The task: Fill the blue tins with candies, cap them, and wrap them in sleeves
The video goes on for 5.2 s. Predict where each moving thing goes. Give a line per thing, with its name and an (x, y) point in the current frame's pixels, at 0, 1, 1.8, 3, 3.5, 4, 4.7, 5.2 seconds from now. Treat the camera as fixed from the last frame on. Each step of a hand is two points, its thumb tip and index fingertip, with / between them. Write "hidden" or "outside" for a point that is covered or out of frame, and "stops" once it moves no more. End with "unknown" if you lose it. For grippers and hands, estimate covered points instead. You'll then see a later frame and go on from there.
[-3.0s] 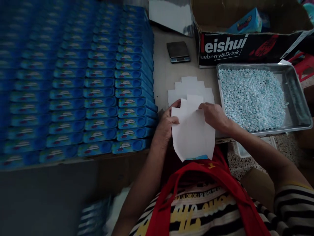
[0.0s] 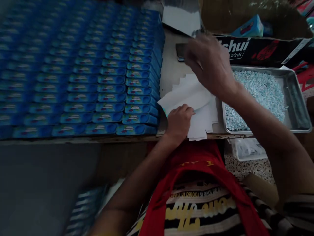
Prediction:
white and blue cardboard box blank: (186, 100) (200, 120) (199, 128) (196, 132) (197, 131) (198, 126) (197, 106) (194, 108)
left hand: (191, 113)/(190, 114) (189, 100)/(183, 94) (190, 108)/(183, 102) (186, 108)/(188, 109) (185, 103)/(188, 105) (186, 104)/(189, 101) (190, 113)/(188, 111) (192, 115)/(190, 117)
right hand: (189, 69)/(186, 69) (209, 109)/(207, 93) (211, 117)/(199, 109) (189, 110)/(193, 108) (189, 110)/(190, 110) (195, 104)/(197, 100) (209, 117)/(201, 116) (203, 121)/(200, 117)

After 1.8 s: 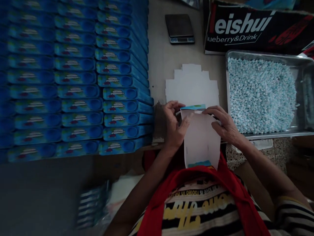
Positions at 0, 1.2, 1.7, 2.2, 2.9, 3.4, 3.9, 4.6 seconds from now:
white and blue cardboard box blank: (202, 138) (197, 137) (199, 136) (199, 129) (199, 110) (194, 110) stops
left hand: (191, 114)/(182, 105) (185, 109)/(187, 111) (183, 105)/(188, 105) (185, 105)/(188, 101) (191, 119)/(188, 117) (192, 118)/(190, 120) (191, 124)/(190, 123) (191, 99)/(200, 95)
right hand: (215, 123)/(202, 115) (188, 111)/(193, 109) (188, 112)/(190, 111) (196, 105)/(197, 100) (213, 122)/(204, 120) (205, 125)/(201, 119) (197, 123)/(203, 120) (211, 116)/(206, 116)

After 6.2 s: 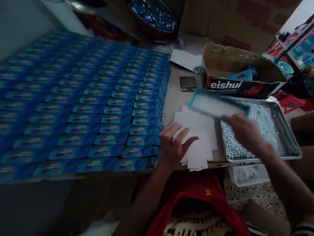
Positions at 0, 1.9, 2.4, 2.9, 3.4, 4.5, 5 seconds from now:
white and blue cardboard box blank: (197, 136) (199, 143) (200, 154) (201, 147) (202, 149) (203, 148) (200, 129)
left hand: (192, 134)/(188, 126) (189, 122)/(188, 119) (190, 136)/(186, 122) (197, 130)/(189, 121) (190, 122)/(192, 123) (188, 133)/(188, 126) (187, 140)/(182, 125)
right hand: (235, 121)/(223, 118) (214, 122)/(213, 114) (205, 126)/(204, 129) (201, 123)/(201, 124) (202, 122)/(200, 125) (190, 129)/(192, 130) (218, 118)/(216, 112)

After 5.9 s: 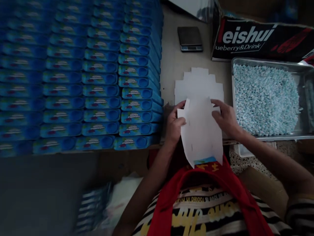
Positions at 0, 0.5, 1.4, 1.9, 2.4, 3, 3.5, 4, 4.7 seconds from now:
white and blue cardboard box blank: (202, 132) (202, 135) (205, 136) (203, 138) (197, 134) (196, 112) (194, 113) (193, 111) (200, 110)
left hand: (184, 123)/(187, 104) (189, 126)/(194, 114) (192, 105)/(193, 109) (191, 117)/(193, 112) (177, 128)/(181, 114) (201, 124)/(200, 125) (197, 118)/(193, 118) (192, 123)/(193, 124) (192, 101)/(201, 104)
right hand: (214, 111)/(207, 100) (216, 118)/(210, 108) (210, 113)/(206, 104) (196, 114)/(199, 111) unknown

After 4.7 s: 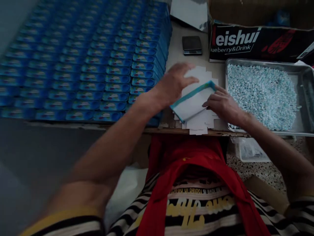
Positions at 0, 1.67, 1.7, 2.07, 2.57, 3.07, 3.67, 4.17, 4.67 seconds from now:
white and blue cardboard box blank: (194, 100) hidden hidden (250, 22) stops
white and blue cardboard box blank: (200, 121) (200, 121) (200, 121) (196, 99) (203, 83) (195, 123) (198, 122) (199, 123) (199, 121)
left hand: (184, 89)/(193, 92) (193, 82)/(186, 70) (193, 82)/(186, 71) (186, 77)/(185, 72) (188, 49)/(182, 39) (187, 92)/(187, 92) (189, 95)/(191, 92) (191, 100)/(192, 100) (189, 95)/(191, 95)

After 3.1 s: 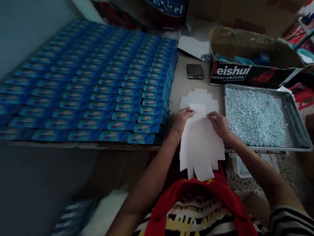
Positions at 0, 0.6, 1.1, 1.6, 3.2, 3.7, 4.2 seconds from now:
white and blue cardboard box blank: (202, 142) (204, 143) (204, 143) (204, 140) (202, 125) (200, 147) (198, 146)
left hand: (194, 112)/(192, 112) (194, 114)/(195, 111) (194, 118)/(195, 118) (192, 113)/(194, 113) (188, 117)/(188, 106) (195, 138)/(200, 118) (192, 135)/(193, 124)
right hand: (209, 117)/(206, 116) (208, 119)/(206, 111) (199, 118)/(198, 116) (191, 117)/(192, 117) (210, 111)/(206, 105) (209, 133)/(204, 122) (209, 129)/(204, 126)

